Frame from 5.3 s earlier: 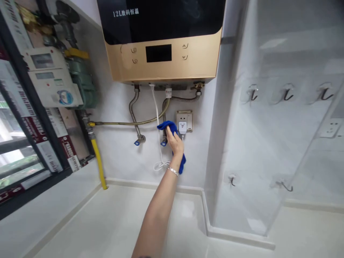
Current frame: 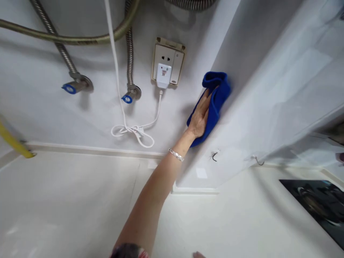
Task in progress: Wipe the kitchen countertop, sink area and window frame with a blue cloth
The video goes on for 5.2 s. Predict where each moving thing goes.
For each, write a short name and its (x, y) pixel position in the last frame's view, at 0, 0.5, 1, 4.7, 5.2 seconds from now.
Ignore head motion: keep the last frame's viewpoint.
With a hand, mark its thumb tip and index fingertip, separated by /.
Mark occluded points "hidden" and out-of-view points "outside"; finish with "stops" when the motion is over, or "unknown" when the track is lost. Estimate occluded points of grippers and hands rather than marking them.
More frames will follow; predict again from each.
blue cloth: (214, 104) (191, 122) (178, 158) (116, 143) (161, 137)
left hand: (210, 107)/(217, 94) (186, 123)/(188, 121) (180, 158)/(180, 153) (123, 136)/(123, 130) (166, 139)/(168, 133)

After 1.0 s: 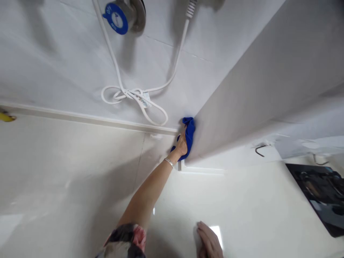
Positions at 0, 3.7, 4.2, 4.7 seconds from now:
blue cloth: (188, 135) (112, 111) (169, 108) (178, 121)
left hand: (190, 136)/(190, 129) (121, 102)/(120, 94) (175, 112)/(178, 104) (186, 123)/(192, 116)

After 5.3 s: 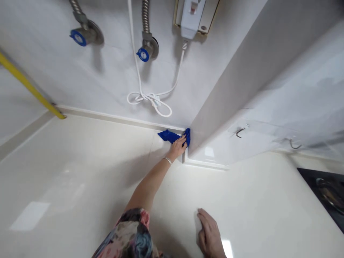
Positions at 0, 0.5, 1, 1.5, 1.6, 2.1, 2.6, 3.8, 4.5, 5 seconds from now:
blue cloth: (175, 138) (174, 155) (173, 156) (172, 159) (173, 161) (198, 184) (197, 191) (202, 163) (207, 163) (186, 167)
left hand: (185, 143)/(188, 140) (186, 164)/(188, 157) (186, 161)/(186, 152) (183, 166)/(187, 159) (184, 168)/(189, 160) (209, 202)/(219, 198) (187, 183)/(189, 179) (169, 163)/(164, 151) stops
right hand: (205, 230)/(198, 215) (204, 228)/(197, 213) (204, 228)/(197, 213) (204, 227)/(197, 213) (204, 227)/(197, 213) (218, 222)/(212, 214) (205, 189)/(204, 187) (212, 164)/(223, 161) (214, 162)/(222, 160) (187, 165)/(189, 156)

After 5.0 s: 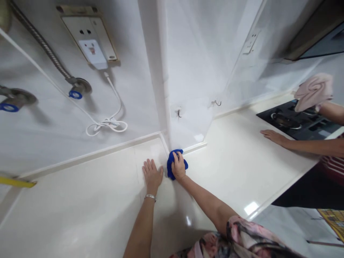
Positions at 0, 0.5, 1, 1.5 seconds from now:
blue cloth: (174, 163) (194, 153) (181, 166) (218, 97)
right hand: (174, 162)/(173, 153) (200, 146)/(202, 141) (185, 155)/(182, 149) (224, 96)/(242, 79)

